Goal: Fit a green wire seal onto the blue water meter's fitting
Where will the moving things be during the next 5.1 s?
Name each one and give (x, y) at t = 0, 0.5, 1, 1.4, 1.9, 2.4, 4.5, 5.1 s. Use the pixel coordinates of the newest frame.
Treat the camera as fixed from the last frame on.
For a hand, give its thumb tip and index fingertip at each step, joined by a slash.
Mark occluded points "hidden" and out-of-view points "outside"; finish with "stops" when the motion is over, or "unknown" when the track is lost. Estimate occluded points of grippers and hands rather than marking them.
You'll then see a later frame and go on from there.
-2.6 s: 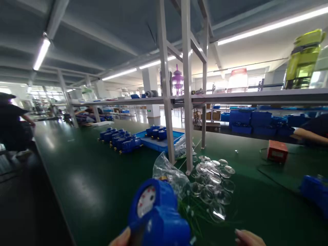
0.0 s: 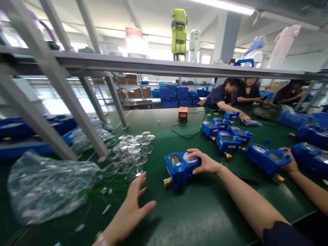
blue water meter: (182, 167) (180, 185) (180, 185) (179, 181) stops
green wire seal: hidden hidden hidden hidden (91, 154) (196, 243) (221, 206) (209, 210)
left hand: (153, 199)/(144, 175) (182, 206)/(165, 182) (160, 217)/(162, 203) (151, 165)/(149, 164) (82, 144)/(88, 142) outside outside (200, 217)/(202, 213)
right hand: (194, 174)/(189, 158) (196, 171)/(191, 162) (196, 169)/(188, 164) (196, 166)/(192, 164) (208, 183)/(208, 171) outside (219, 209)/(215, 203) (215, 203)/(209, 206)

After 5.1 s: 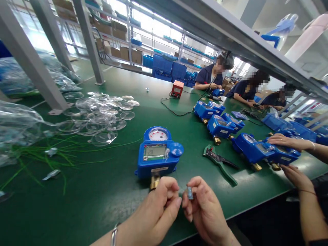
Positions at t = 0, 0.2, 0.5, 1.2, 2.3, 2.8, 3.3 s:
green wire seal: (190, 193) (186, 197) (183, 196) (181, 195) (181, 196) (179, 197) (177, 199)
left hand: (179, 200)/(181, 196) (179, 201)/(179, 196) (178, 201)/(178, 194) (169, 199)/(174, 193) (166, 205)/(173, 203) (166, 207)/(171, 207) (165, 206)/(171, 205)
right hand: (200, 186)/(190, 189) (196, 192)/(186, 191) (193, 196)/(183, 192) (186, 206)/(182, 192) (186, 206)/(181, 194) (186, 202)/(179, 195) (182, 206)/(177, 197)

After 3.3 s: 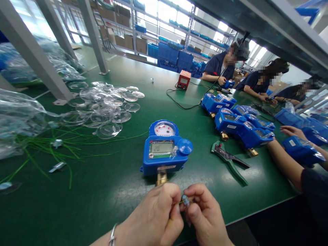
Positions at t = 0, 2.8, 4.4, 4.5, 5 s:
green wire seal: (185, 200) hidden hidden hidden (175, 198)

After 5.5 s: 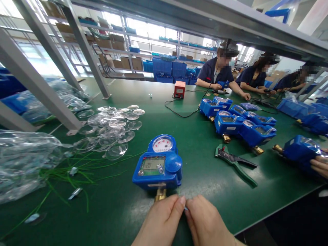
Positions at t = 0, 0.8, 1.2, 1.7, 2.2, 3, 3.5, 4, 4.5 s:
blue water meter: (159, 165) (152, 167) (147, 168) (147, 168) (147, 168) (147, 168) (147, 168) (147, 168) (160, 172)
green wire seal: (186, 208) (169, 216) (144, 224) (150, 225) (151, 213) (153, 210) (153, 208) (154, 203) hidden
left hand: (185, 196)/(184, 217) (169, 203)/(168, 224) (147, 206)/(152, 225) (154, 205)/(153, 226) (155, 201)/(154, 219) (155, 197)/(154, 216) (155, 196)/(153, 217) (148, 197)/(148, 218) (131, 188)/(140, 170)
right hand: (189, 212)/(184, 217) (163, 180)/(157, 159) (164, 208)/(155, 196) (162, 227)/(162, 230) (158, 209)/(157, 223) (157, 205)/(159, 217) (159, 211)/(160, 218) (162, 190)/(165, 210) (172, 186)/(180, 158)

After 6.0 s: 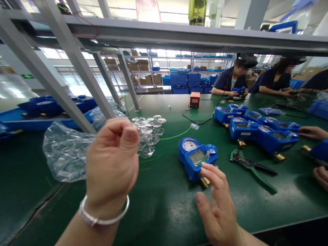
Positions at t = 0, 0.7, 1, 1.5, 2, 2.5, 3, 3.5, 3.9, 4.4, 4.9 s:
blue water meter: (197, 158) (198, 158) (198, 152) stops
green wire seal: (194, 126) (219, 159) (230, 174) hidden hidden hidden (215, 166) stops
left hand: (134, 130)/(139, 132) (186, 170)/(198, 160) (206, 168)/(213, 156) (205, 167)/(206, 155) (204, 167)/(203, 155) (205, 168)/(203, 155) (205, 168)/(204, 156) (203, 167)/(204, 155) (202, 167)/(203, 155) (202, 167)/(203, 156) (214, 172)/(217, 180)
right hand: (202, 196)/(204, 172) (229, 186)/(224, 185) (242, 179)/(239, 173) (229, 167)/(227, 170) (227, 167)/(227, 169) (227, 167)/(227, 169) (223, 167)/(222, 169) (227, 168)/(228, 170) (227, 167)/(227, 169) (225, 167)/(223, 169) (224, 173)/(218, 169)

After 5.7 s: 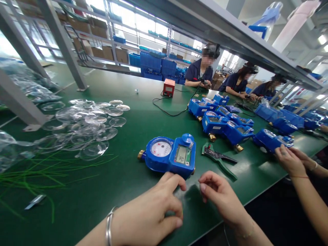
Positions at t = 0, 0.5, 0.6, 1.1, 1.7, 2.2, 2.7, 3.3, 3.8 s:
green wire seal: (197, 182) (211, 182) (209, 183) (202, 188) (201, 190) (199, 192) (196, 188) (195, 188) (189, 185)
left hand: (181, 222)/(182, 230) (177, 175)/(181, 173) (182, 184)/(185, 171) (188, 196)/(189, 202) (188, 192)/(187, 200) (188, 196)/(189, 203) (186, 193)/(191, 200) (182, 191)/(189, 196) (184, 187)/(185, 187)
right hand: (202, 186)/(200, 185) (215, 178)/(207, 176) (214, 177)/(206, 176) (208, 184)/(201, 186) (208, 186)/(202, 189) (203, 192)/(200, 190) (199, 186)/(197, 187) (197, 183)/(196, 188) (193, 196)/(189, 182)

